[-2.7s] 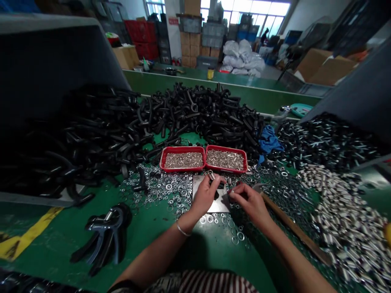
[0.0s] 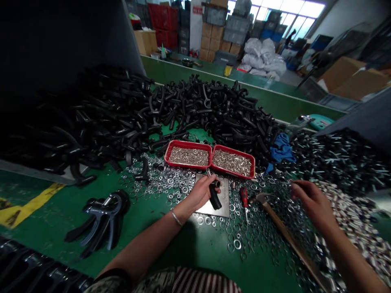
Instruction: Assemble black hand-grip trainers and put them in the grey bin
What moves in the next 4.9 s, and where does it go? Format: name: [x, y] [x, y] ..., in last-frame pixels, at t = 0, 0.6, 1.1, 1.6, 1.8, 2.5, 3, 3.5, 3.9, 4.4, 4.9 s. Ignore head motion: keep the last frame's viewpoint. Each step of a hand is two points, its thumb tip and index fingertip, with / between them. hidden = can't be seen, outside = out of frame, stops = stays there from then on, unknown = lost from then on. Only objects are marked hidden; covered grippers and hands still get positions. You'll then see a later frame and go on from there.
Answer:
wooden-handled hammer: [287, 235] [287, 235] [287, 235] [287, 235] [287, 235] [287, 235] [287, 235] [287, 235] [287, 235] [280, 228] [283, 211]
black grip handle with metal spring: [214, 195] [214, 196] [218, 192] [220, 188] [216, 197] [220, 190] [219, 194] [217, 195] [210, 193] stops
left hand: [216, 175]/[216, 180] [220, 178]/[220, 183] [224, 183]/[220, 185] [220, 178]/[217, 182] [222, 181]/[219, 185] [220, 180]/[222, 181] [222, 183]/[222, 184] [224, 194]/[221, 194] [227, 163]/[227, 165] [224, 159]/[224, 159] [220, 185]/[217, 186]
right hand: [285, 190]/[282, 184] [227, 198]/[230, 194] [222, 193]/[222, 200] [219, 196]/[223, 194] [225, 191]/[217, 205] [222, 195]/[222, 200] [224, 195]/[220, 203] [226, 210]/[224, 215] [264, 229]/[255, 227] [278, 224]/[276, 218] [279, 217]/[279, 215]

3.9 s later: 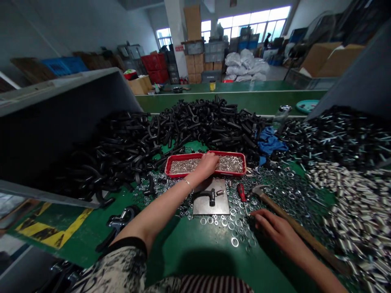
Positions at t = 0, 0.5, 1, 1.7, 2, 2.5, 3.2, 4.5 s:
wooden-handled hammer: [296, 225] [282, 217] [278, 199] [248, 207] [236, 202] [281, 199] [277, 202] [277, 202]
black grip handle with metal spring: [208, 195] [208, 195] [210, 195] [211, 196] [210, 200] [208, 196] [213, 182] [235, 182]
left hand: [216, 165]/[218, 166] [215, 162]/[215, 162] [212, 185]/[211, 186] [217, 200]/[212, 186] [213, 209]/[210, 181] [215, 205]/[207, 182] [185, 169]/[184, 160] unknown
right hand: [257, 216]/[251, 217] [276, 211]/[275, 207] [273, 204]/[276, 203] [248, 212]/[244, 197] [239, 209]/[231, 192] [263, 191]/[261, 179] [220, 188]/[218, 181] [250, 173]/[243, 169]

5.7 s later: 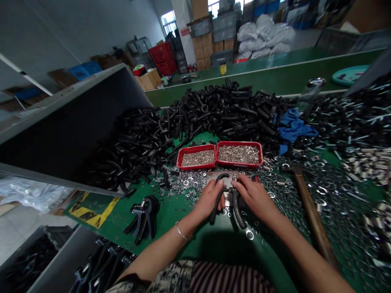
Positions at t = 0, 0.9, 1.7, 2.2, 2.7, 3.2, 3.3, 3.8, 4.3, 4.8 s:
wooden-handled hammer: [310, 213] [310, 213] [310, 213] [310, 213] [310, 213] [310, 213] [310, 213] [283, 206] [295, 198] [235, 198]
black grip handle with metal spring: [236, 205] [235, 204] [221, 203] stops
black hooked grip handle: [217, 198] [228, 193] [214, 192] [214, 192] [214, 192] [214, 192] [214, 192] [221, 186] stops
left hand: [223, 181]/[224, 189] [239, 203]/[225, 192] [227, 155]/[227, 156] [226, 152]/[226, 154] [225, 150]/[226, 151] [216, 163]/[213, 163] [212, 170]/[210, 172] [218, 187]/[215, 190] [222, 188]/[218, 188] [224, 193]/[220, 191]
right hand: [234, 183]/[235, 187] [232, 190]/[229, 195] [235, 155]/[237, 157] [233, 152]/[235, 155] [232, 167]/[230, 166] [227, 179]/[229, 183] [227, 180]/[229, 182] [277, 182]/[283, 178] [289, 186]/[291, 171] [248, 195]/[237, 179]

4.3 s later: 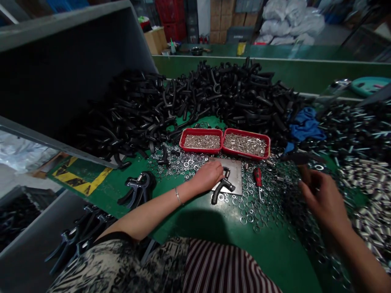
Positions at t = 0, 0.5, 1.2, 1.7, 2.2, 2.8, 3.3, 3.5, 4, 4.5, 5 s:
wooden-handled hammer: [313, 194] [259, 185] [254, 192] [315, 198] [303, 195] stops
red-handled screwdriver: [258, 178] [258, 178] [258, 178] [258, 178] [268, 168] [242, 162] [241, 163] [233, 166] [240, 162] [232, 166] [232, 161]
black hooked grip handle: [224, 173] [224, 173] [229, 180] [229, 181] stops
left hand: [225, 175]/[221, 174] [227, 180]/[222, 177] [224, 186]/[216, 163] [220, 179]/[218, 172] [222, 181]/[220, 171] stops
right hand: [294, 183]/[298, 169] [253, 185]/[244, 169] [246, 193]/[237, 177] [298, 177]/[298, 170] [262, 172]/[269, 169] [236, 163]/[238, 164] [235, 166]/[238, 167] [225, 170]/[232, 169] [236, 163]/[238, 164] [226, 169]/[229, 169] [227, 165]/[231, 165]

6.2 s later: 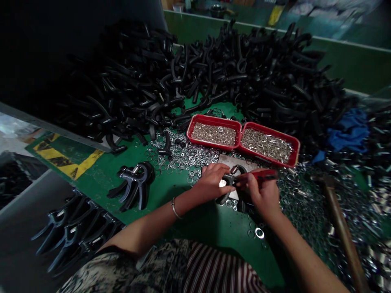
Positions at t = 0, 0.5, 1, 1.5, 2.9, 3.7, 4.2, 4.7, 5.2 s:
wooden-handled hammer: [341, 228] [341, 228] [341, 228] [341, 228] [341, 228] [341, 228] [353, 219] [363, 212] [289, 213]
red-handled screwdriver: [260, 174] [285, 159] [270, 186] [280, 198] stops
left hand: [234, 190]/[232, 174] [234, 191]/[232, 175] [231, 174]/[232, 162] [209, 133]/[209, 132] [212, 135]/[214, 133] [235, 165]/[235, 166] [239, 181]/[235, 181] [231, 166]/[236, 163] [213, 132]/[213, 132]
right hand: [249, 176]/[250, 176] [272, 159]/[264, 165] [271, 191]/[275, 191] [233, 138]/[234, 141] [244, 184]/[241, 184] [255, 190]/[249, 179] unknown

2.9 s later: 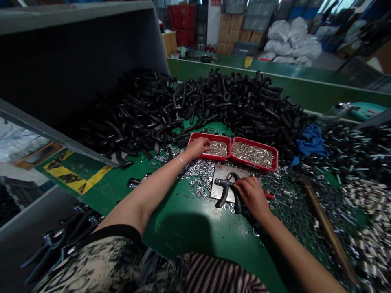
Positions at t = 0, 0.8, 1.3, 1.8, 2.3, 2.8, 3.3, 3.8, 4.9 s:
wooden-handled hammer: [324, 221] [324, 221] [328, 210] [332, 202] [270, 200] [261, 200] [279, 206] [279, 204] [259, 195]
left hand: [208, 149]/[209, 147] [227, 170]/[228, 171] [232, 184]/[230, 186] [225, 171]/[228, 169] [208, 146]/[208, 146] [215, 152]/[214, 150] [232, 170]/[232, 171] [235, 175]/[233, 175] [232, 198]/[223, 191]
right hand: [236, 185]/[235, 186] [246, 189]/[240, 182] unknown

